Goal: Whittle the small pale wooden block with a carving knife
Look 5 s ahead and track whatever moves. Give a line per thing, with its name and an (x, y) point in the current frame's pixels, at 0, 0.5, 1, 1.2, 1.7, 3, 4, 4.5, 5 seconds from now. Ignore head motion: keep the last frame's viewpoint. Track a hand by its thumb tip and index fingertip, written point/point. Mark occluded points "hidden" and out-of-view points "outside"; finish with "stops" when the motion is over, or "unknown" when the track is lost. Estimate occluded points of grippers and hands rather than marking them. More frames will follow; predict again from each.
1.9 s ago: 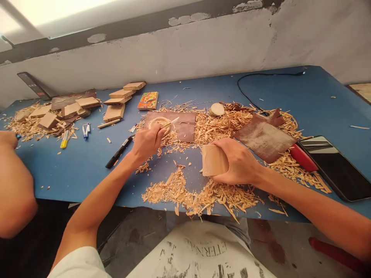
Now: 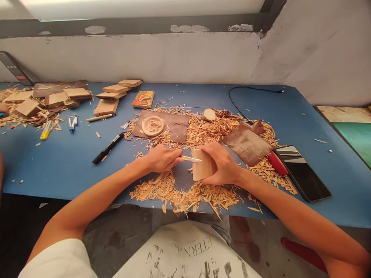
small pale wooden block: (203, 164) (205, 158) (205, 163) (205, 157) (203, 159) (204, 164) (203, 161) (204, 159) (201, 165)
yellow-handled carving knife: (185, 158) (185, 149) (149, 113) (168, 130) (186, 161) (168, 131) (182, 158) (185, 163) (167, 131)
left hand: (184, 160)/(177, 160) (182, 151)/(174, 153) (153, 119)/(153, 126) (167, 132)/(161, 138) (182, 163)/(175, 163) (165, 134)/(160, 141) (179, 160)/(172, 161) (184, 165)/(175, 164) (165, 133)/(159, 139)
right hand: (199, 177)/(197, 149) (198, 172)/(200, 143) (200, 176)/(201, 147) (200, 170)/(200, 142) (199, 173)/(199, 141) (197, 181)/(199, 146) (196, 174)/(200, 147) (198, 170)/(202, 145) (197, 177)/(197, 152)

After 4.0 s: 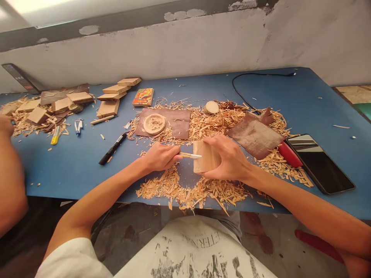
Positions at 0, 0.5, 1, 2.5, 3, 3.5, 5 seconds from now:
yellow-handled carving knife: (185, 155) (188, 159) (168, 128) (186, 152) (162, 121) (187, 158) (172, 135)
left hand: (182, 157)/(175, 158) (187, 162)/(179, 162) (166, 130)/(161, 137) (183, 157)/(176, 159) (164, 129)/(161, 139) (183, 159)/(176, 160) (170, 138)/(164, 144)
right hand: (200, 171)/(202, 143) (202, 166)/(204, 140) (201, 174)/(200, 148) (204, 175)/(198, 142) (204, 170)/(201, 140) (202, 165)/(205, 136) (202, 168)/(204, 140)

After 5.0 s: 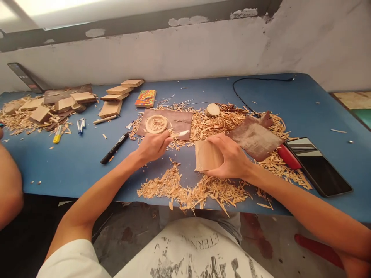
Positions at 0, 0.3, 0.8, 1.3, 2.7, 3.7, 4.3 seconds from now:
small pale wooden block: (208, 155) (208, 157) (208, 159) (204, 168) (199, 143) (213, 144) (209, 149)
yellow-handled carving knife: (174, 135) (186, 157) (187, 158) (160, 122) (207, 127) (223, 132) (220, 133)
left hand: (172, 138)/(166, 144) (183, 158)/(176, 160) (183, 160)/(177, 160) (162, 126)/(157, 134) (203, 150)/(203, 136) (207, 148)/(205, 126) (210, 153)/(209, 129)
right hand: (204, 168)/(206, 141) (202, 171)/(204, 142) (202, 175)/(204, 145) (201, 185)/(199, 154) (192, 132)/(193, 128) (256, 107)/(217, 116) (244, 109)/(213, 123)

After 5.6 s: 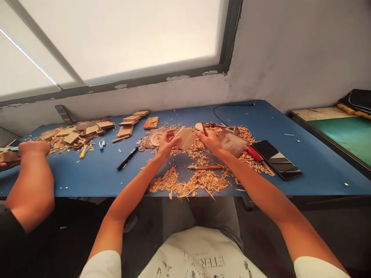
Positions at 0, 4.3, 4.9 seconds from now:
small pale wooden block: (185, 139) (187, 144) (186, 148)
yellow-handled carving knife: (205, 131) (201, 132) (197, 146)
left hand: (180, 137)/(175, 131) (198, 156)/(196, 136) (196, 158)/(190, 141)
right hand: (194, 132)/(197, 137) (196, 133)/(192, 132) (200, 146)/(200, 147)

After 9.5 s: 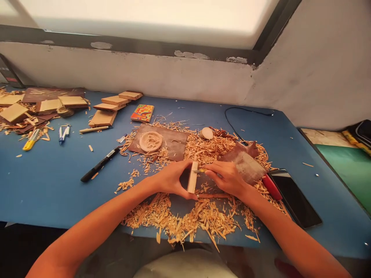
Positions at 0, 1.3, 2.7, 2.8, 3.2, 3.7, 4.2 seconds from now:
yellow-handled carving knife: (205, 171) (204, 173) (204, 174) (204, 173) (210, 164) (204, 175) (205, 172)
right hand: (206, 172)/(203, 170) (206, 175)/(209, 175) (206, 176)/(207, 175) (206, 175)/(207, 174) (211, 164)/(214, 166) (204, 177)/(208, 178) (205, 174)/(209, 175)

